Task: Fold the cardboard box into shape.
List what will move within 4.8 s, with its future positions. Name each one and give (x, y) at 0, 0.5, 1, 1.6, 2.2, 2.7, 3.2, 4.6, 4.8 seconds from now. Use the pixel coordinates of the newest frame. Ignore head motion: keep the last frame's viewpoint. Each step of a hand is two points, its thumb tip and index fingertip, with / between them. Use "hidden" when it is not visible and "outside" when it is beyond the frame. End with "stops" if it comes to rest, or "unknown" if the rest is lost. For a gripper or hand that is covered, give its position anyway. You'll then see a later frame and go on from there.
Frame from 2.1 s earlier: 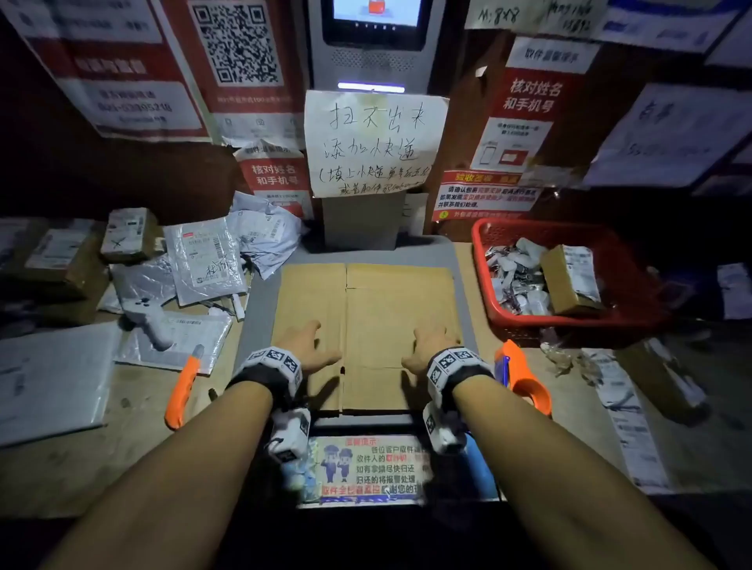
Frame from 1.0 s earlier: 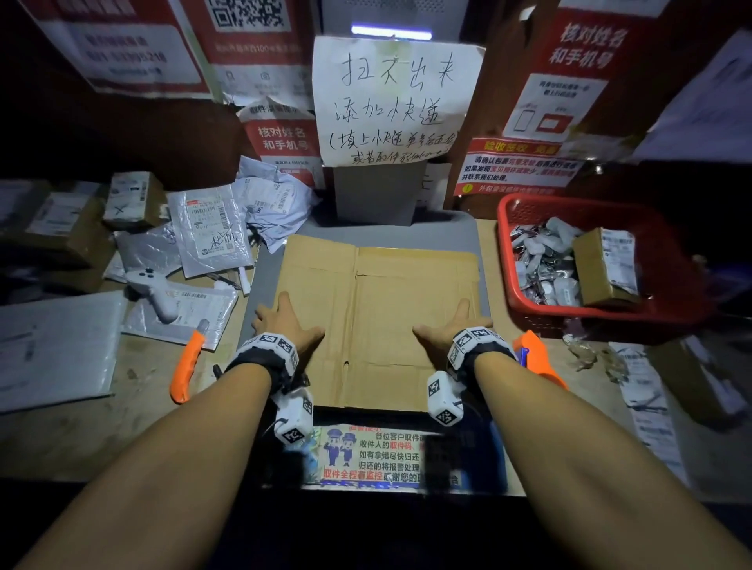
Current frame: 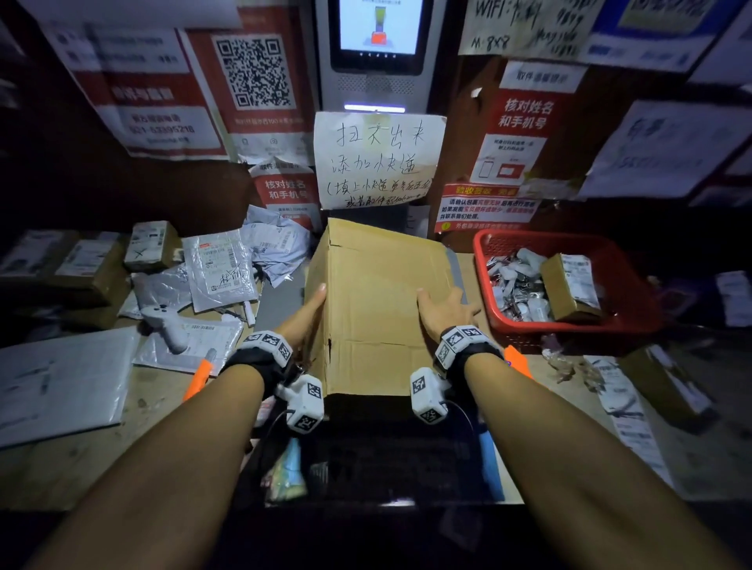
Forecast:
brown cardboard box: (376, 310) (370, 328) (368, 317) (366, 302) (381, 302) (386, 295) (391, 295) (380, 286) (373, 284)
left hand: (333, 284)/(330, 302) (325, 324)/(304, 324) (326, 336)/(311, 316) (302, 311)/(291, 318) (290, 260)/(294, 257) (318, 237)/(312, 231) (317, 252)/(330, 243) (284, 239)/(290, 256) (279, 250)/(284, 269)
right hand: (424, 292)/(456, 295) (414, 319)/(453, 306) (415, 314)/(457, 307) (422, 322)/(439, 282) (479, 251)/(492, 235) (471, 246)/(463, 249) (467, 246)/(457, 210) (453, 241)/(472, 187) (445, 239)/(470, 184)

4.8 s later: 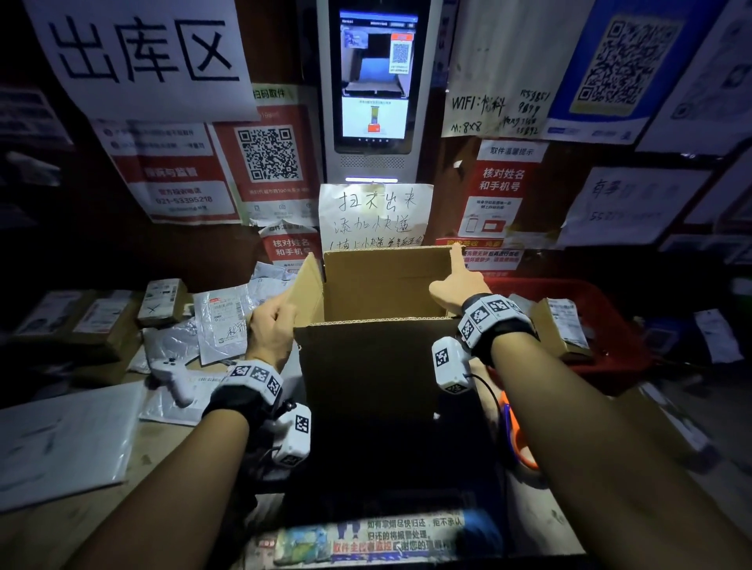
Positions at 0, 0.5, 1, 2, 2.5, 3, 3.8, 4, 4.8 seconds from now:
brown cardboard box: (376, 333) (384, 337) (387, 342) (391, 348) (391, 347) (380, 354) (377, 369) stops
left hand: (291, 304)/(295, 321) (312, 291)/(342, 301) (321, 293)/(334, 306) (326, 313)/(313, 290) (331, 307)/(344, 284) (343, 331)/(335, 308) (339, 327)/(331, 311) (341, 328)/(332, 310) (373, 352)/(367, 325)
right hand: (439, 290)/(458, 241) (435, 304)/(458, 245) (432, 275)/(428, 304) (438, 313)/(468, 274) (434, 306)/(442, 298) (428, 319)/(426, 304) (413, 323)/(421, 304) (404, 323)/(420, 302) (389, 330)/(391, 310)

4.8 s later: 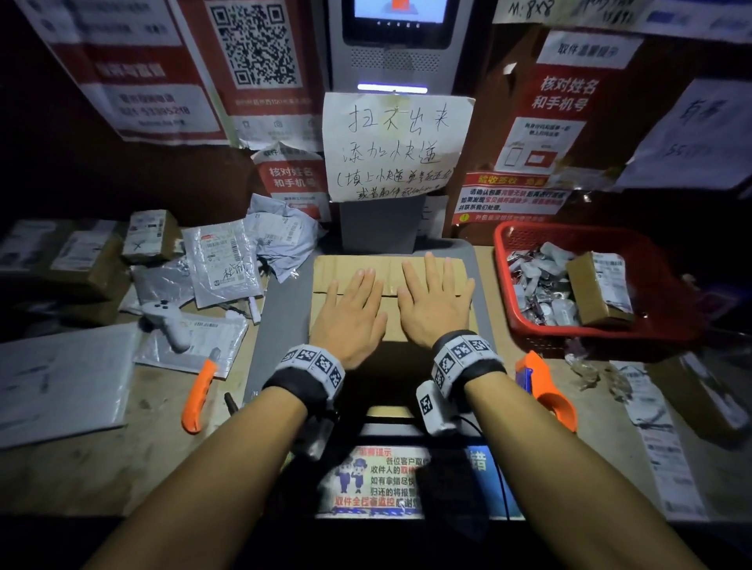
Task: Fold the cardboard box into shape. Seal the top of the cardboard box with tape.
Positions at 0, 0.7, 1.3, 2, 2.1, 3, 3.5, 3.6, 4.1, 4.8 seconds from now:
orange and blue tape dispenser: (544, 390) (544, 390) (544, 390) (564, 391) (566, 392) (539, 277) (432, 241) (422, 277) (406, 275) (413, 281)
left hand: (383, 312)/(377, 279) (371, 300)/(367, 269) (380, 300)/(379, 273) (404, 303)/(392, 274) (404, 305)/(389, 277) (394, 296)/(385, 280) (369, 302)/(352, 277) (372, 303)/(348, 276) (340, 271)/(354, 282) (366, 284)/(369, 290)
right hand: (403, 286)/(406, 261) (405, 286)/(407, 263) (450, 287)/(462, 265) (518, 403)/(524, 373) (522, 409)/(527, 370) (506, 302)/(492, 290) (445, 254)/(449, 249) (440, 250)/(447, 244) (405, 242)/(420, 261) (401, 242)/(416, 262)

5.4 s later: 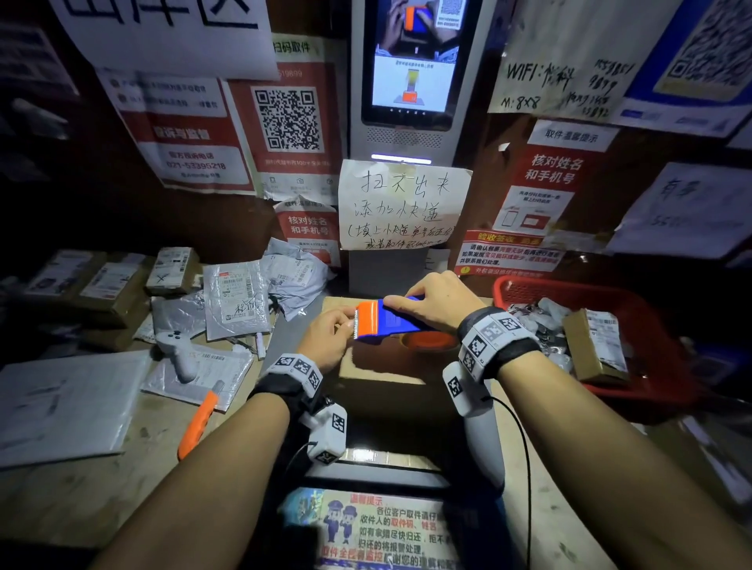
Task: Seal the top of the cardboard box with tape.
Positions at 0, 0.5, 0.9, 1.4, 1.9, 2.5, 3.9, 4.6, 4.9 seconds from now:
orange and blue tape dispenser: (402, 321) (444, 321) (468, 326) (450, 325) (449, 323) (414, 324) (410, 324) (409, 323) (420, 321)
left hand: (350, 321)/(349, 336) (348, 324)/(347, 340) (347, 324)/(346, 340) (344, 311)/(347, 326) (345, 303)/(342, 313) (314, 320)/(319, 325) (312, 336)/(317, 327) (351, 314)/(339, 294) (352, 314)/(338, 294)
right hand: (386, 295)/(410, 311) (432, 293)/(463, 319) (455, 301)/(482, 323) (426, 314)/(464, 319) (427, 312)/(465, 320) (390, 313)/(430, 315) (386, 311)/(426, 315) (385, 311)/(424, 314) (397, 311)/(431, 317)

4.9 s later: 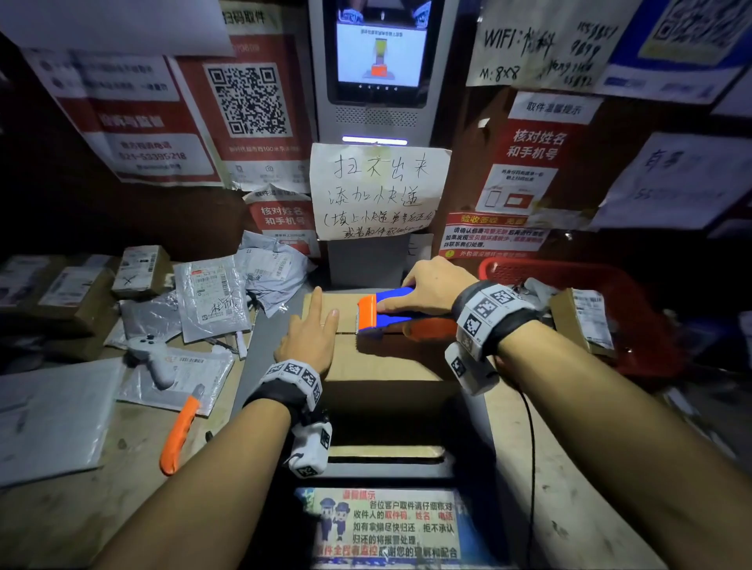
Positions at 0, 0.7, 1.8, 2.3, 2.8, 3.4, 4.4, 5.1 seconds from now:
orange and blue tape dispenser: (403, 314) (507, 316) (517, 329) (510, 333) (491, 329) (481, 398) (479, 331) (479, 331)
left hand: (332, 310)/(317, 288) (332, 310)/(317, 290) (342, 310)/(320, 287) (355, 309)/(347, 274) (450, 338)/(448, 308) (451, 340)/(450, 308) (355, 312)/(303, 289) (315, 310)/(305, 317)
right hand: (378, 304)/(414, 308) (481, 307)/(512, 314) (489, 320)/(519, 325) (478, 322)/(512, 329) (471, 318)/(503, 315) (472, 389)/(499, 377) (430, 313)/(448, 328) (436, 311)/(449, 342)

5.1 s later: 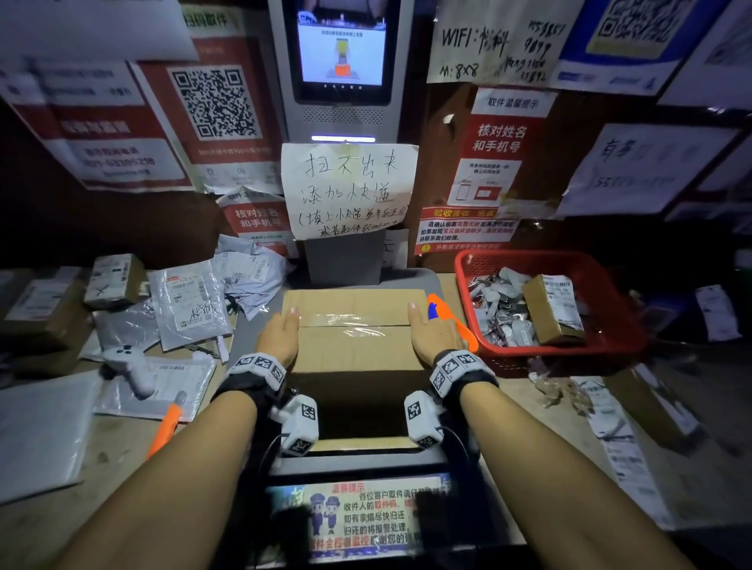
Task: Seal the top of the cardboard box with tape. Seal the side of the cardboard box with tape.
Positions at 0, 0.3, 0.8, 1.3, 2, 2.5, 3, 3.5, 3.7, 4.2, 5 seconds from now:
brown cardboard box: (356, 364) (356, 362) (352, 363) (352, 357) (345, 341) (358, 311) (354, 316) stops
orange and blue tape dispenser: (451, 322) (451, 322) (451, 322) (451, 322) (451, 322) (451, 322) (443, 290) (387, 315) (377, 325) (374, 322) (383, 325)
left hand: (294, 308)/(285, 316) (349, 313)/(309, 276) (336, 321)/(332, 291) (329, 308)/(298, 293) (307, 328)/(296, 361) (322, 310)/(315, 332) (299, 304)/(303, 313) (330, 277)/(346, 282) (332, 303)/(339, 306) (345, 316)/(350, 320) (347, 322)/(349, 315)
right hand: (412, 302)/(428, 332) (390, 306)/(427, 323) (417, 303)/(425, 328) (391, 352)/(421, 350) (366, 334)/(394, 354) (383, 312)/(405, 334) (426, 297)/(441, 306) (395, 339)/(430, 323) (383, 353)/(397, 300) (354, 336)/(376, 301) (373, 348)/(369, 281)

